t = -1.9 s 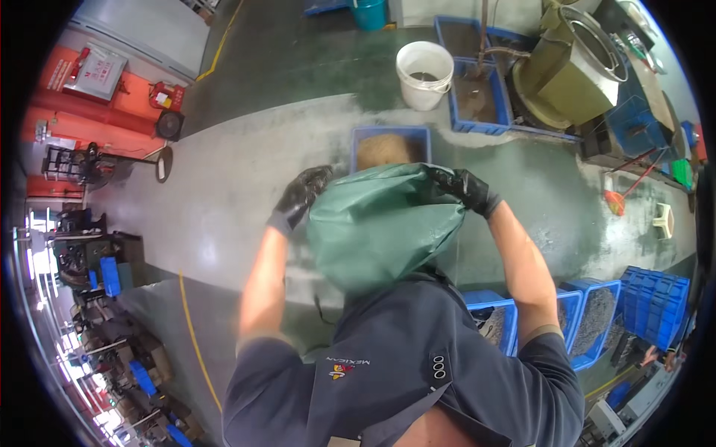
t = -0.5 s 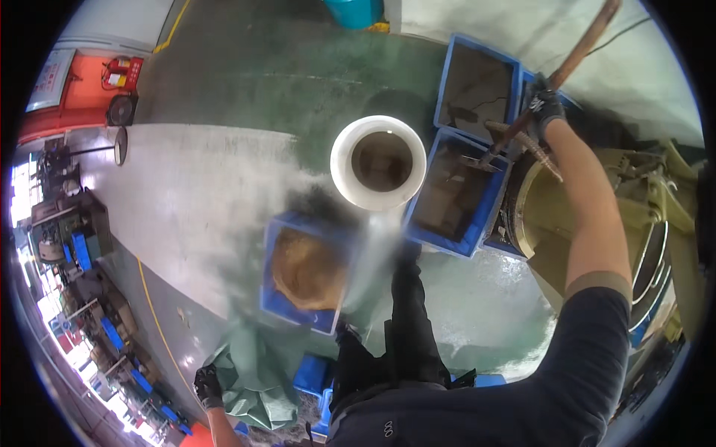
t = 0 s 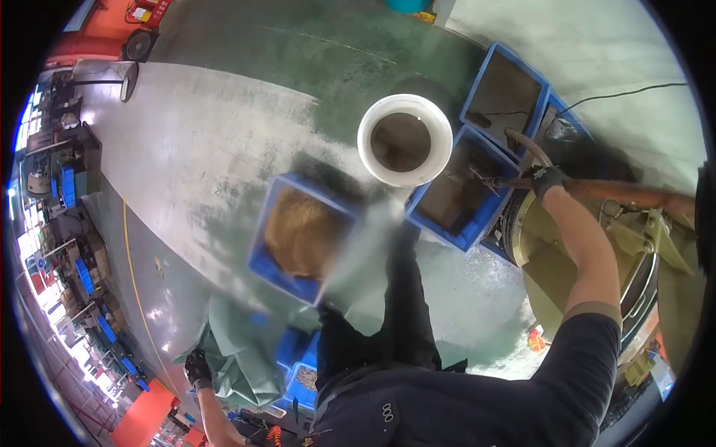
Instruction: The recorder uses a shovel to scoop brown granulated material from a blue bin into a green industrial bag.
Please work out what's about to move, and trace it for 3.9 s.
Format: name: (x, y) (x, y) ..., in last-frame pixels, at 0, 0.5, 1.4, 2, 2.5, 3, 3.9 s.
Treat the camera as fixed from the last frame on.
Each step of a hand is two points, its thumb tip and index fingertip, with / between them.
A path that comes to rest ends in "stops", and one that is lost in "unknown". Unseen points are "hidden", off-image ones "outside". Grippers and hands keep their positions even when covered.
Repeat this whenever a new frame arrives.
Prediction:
green woven bag: (238, 360) (201, 319) (186, 236) (177, 208) (195, 190) (207, 197) (233, 202)
metal shovel with wooden handle: (537, 182) (486, 317) (290, 363) (254, 389) (279, 304) stops
left hand: (199, 357)/(200, 355) (173, 325)/(170, 322) (164, 234)/(163, 224) (162, 200)/(161, 196) (175, 193)/(178, 188) (192, 213)/(192, 208) (222, 228)/(222, 208)
right hand: (537, 181)/(536, 178) (490, 346)/(490, 340) (288, 387)/(293, 391) (245, 415)/(249, 417) (274, 311)/(276, 312) (205, 227)/(207, 216) (248, 197)/(254, 197)

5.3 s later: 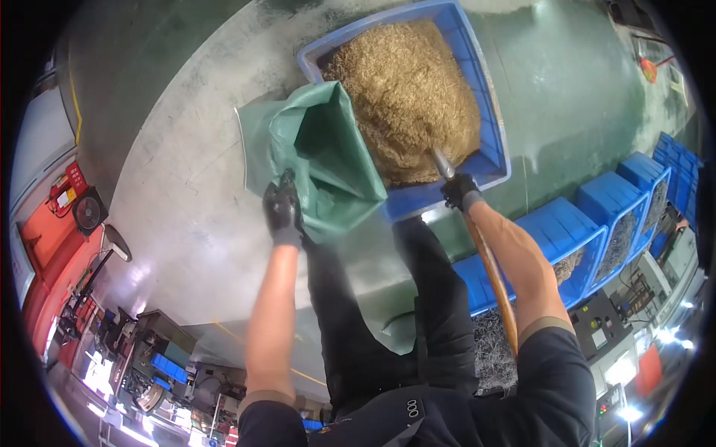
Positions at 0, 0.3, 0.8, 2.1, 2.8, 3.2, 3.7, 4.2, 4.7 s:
green woven bag: (313, 156) (304, 161) (312, 153) (245, 174) (224, 177) (265, 166) (283, 161) stops
metal shovel with wooden handle: (472, 223) (471, 237) (512, 238) (366, 221) (380, 274) (519, 330) (450, 191) (456, 218) (459, 207)
left hand: (281, 179)/(283, 170) (277, 184)/(276, 180) (296, 149)/(291, 156) (310, 205)/(305, 179) (228, 189)/(234, 177) (239, 185)/(244, 165) (244, 187)/(255, 179) (235, 181)/(248, 173) (233, 183)/(243, 174)
right hand: (439, 180)/(440, 178) (443, 209)/(448, 206) (490, 220)/(494, 222) (374, 212)/(380, 209) (399, 276)/(405, 282) (511, 334)/(514, 338) (430, 165)/(433, 172) (426, 178)/(430, 181) (436, 189)/(442, 189)

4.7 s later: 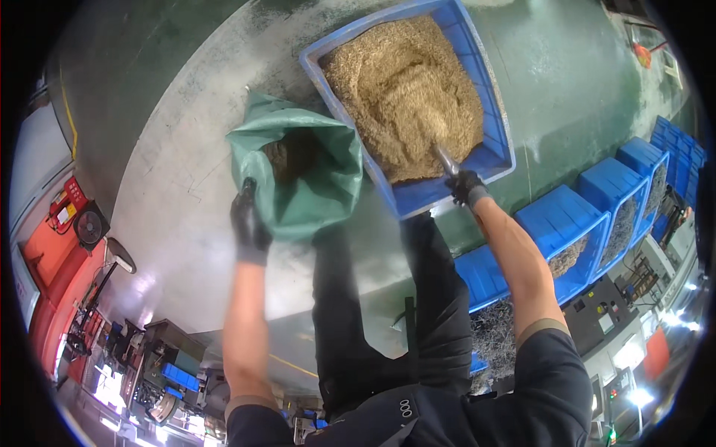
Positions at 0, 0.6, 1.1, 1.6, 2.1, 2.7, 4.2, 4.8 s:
green woven bag: (298, 168) (293, 183) (322, 168) (301, 150) (327, 155) (331, 156) (275, 164) (287, 172)
metal shovel with wooden handle: (472, 201) (474, 231) (474, 231) (474, 231) (460, 192) (475, 227) (435, 232) (504, 270)
left hand: (247, 187)/(256, 178) (238, 213)/(243, 199) (288, 215)/(288, 197) (279, 196)/(282, 183) (291, 194)/(299, 185) (296, 197)/(301, 187) (333, 211)/(332, 197) (280, 216)/(281, 209)
right hand: (446, 185)/(452, 184) (352, 187)/(360, 181) (386, 156)/(397, 147) (327, 150)/(324, 135) (439, 182)/(443, 172) (445, 189)/(449, 193) (441, 238)/(438, 233) (491, 273)/(494, 280)

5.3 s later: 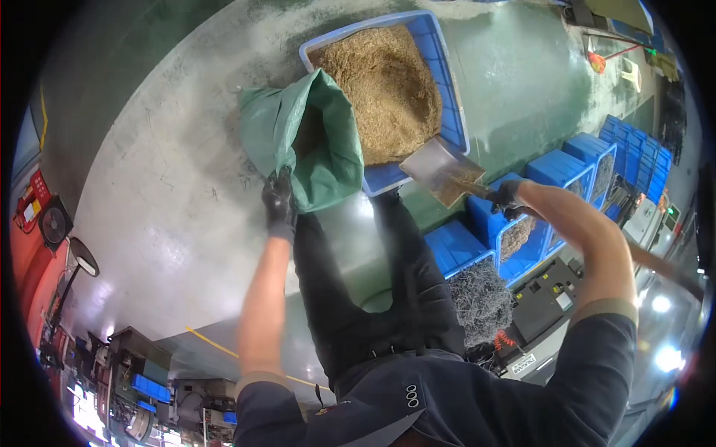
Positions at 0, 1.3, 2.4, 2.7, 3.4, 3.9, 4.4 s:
metal shovel with wooden handle: (501, 198) (419, 202) (419, 207) (412, 176) (428, 192) (432, 205) (461, 200)
left hand: (283, 173)/(285, 170) (274, 178)/(278, 172) (274, 177)/(277, 169) (283, 176)/(283, 170) (282, 178)/(283, 172) (281, 171)/(286, 166) (285, 158)/(286, 156)
right hand: (492, 211)/(498, 213) (407, 203)/(410, 206) (409, 202)/(417, 201) (401, 162)/(406, 158) (403, 164)/(407, 167) (413, 178)/(415, 181) (443, 192)/(447, 191)

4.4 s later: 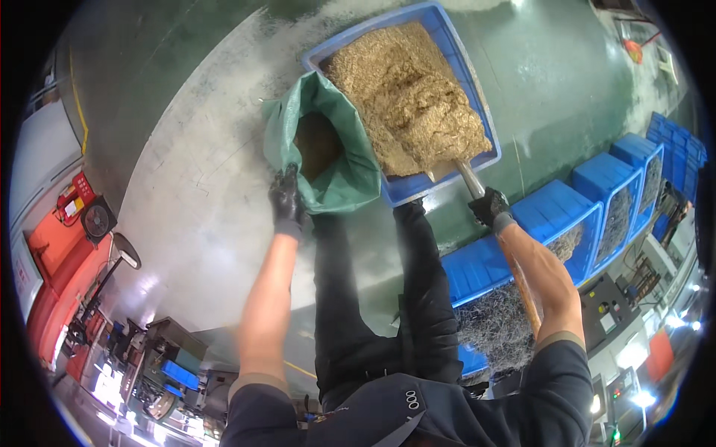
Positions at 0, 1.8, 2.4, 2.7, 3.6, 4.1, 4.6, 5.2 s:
green woven bag: (320, 145) (297, 168) (307, 160) (313, 158) (318, 168) (282, 187) (299, 191) (305, 180)
metal shovel with wooden handle: (492, 212) (456, 219) (495, 226) (470, 243) (440, 215) stops
left hand: (293, 168)/(297, 166) (283, 202)/(281, 192) (287, 188)/(293, 184) (287, 186)/(291, 182) (270, 191)/(272, 186) (237, 216)/(240, 209) (250, 230)/(257, 222) (262, 218)/(264, 210)
right hand: (472, 203)/(477, 202) (461, 235)/(463, 231) (496, 250)/(504, 255) (484, 288)/(486, 293) (362, 162)/(371, 150) (325, 163)/(324, 152) (333, 157)/(326, 149) (292, 183)/(287, 171)

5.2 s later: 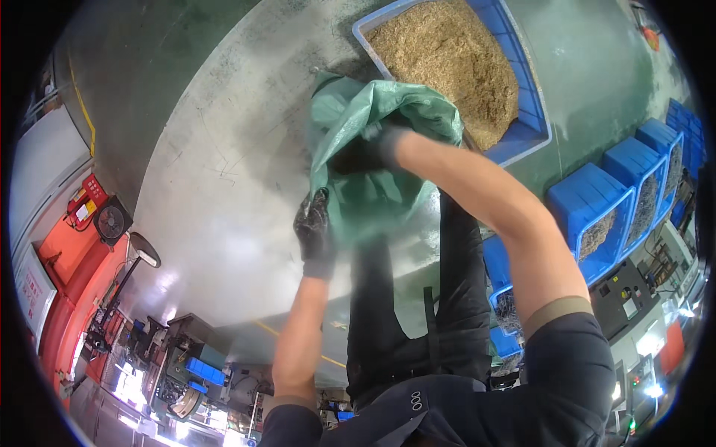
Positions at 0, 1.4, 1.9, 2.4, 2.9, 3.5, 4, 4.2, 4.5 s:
green woven bag: (375, 156) (384, 150) (376, 157) (385, 153) (391, 146) (376, 140) (356, 136) (356, 133) (343, 135)
metal shovel with wooden handle: (470, 143) (486, 183) (478, 181) (496, 191) (515, 210) (570, 224) (543, 188) (519, 175) (527, 197)
left hand: (323, 201)/(323, 192) (346, 197)/(334, 186) (334, 203)/(338, 194) (339, 200)/(348, 192) (330, 197)/(335, 185) (355, 167)/(355, 161) (365, 171)/(364, 162) (363, 185)/(361, 173) (336, 196)/(336, 187)
right hand: (360, 160)/(351, 146) (457, 151)/(461, 154) (456, 147)/(460, 150) (465, 160)/(471, 163) (486, 190)/(492, 196) (552, 219)/(558, 212) (522, 199)/(530, 196) (497, 200)/(503, 201) (507, 218)/(511, 215)

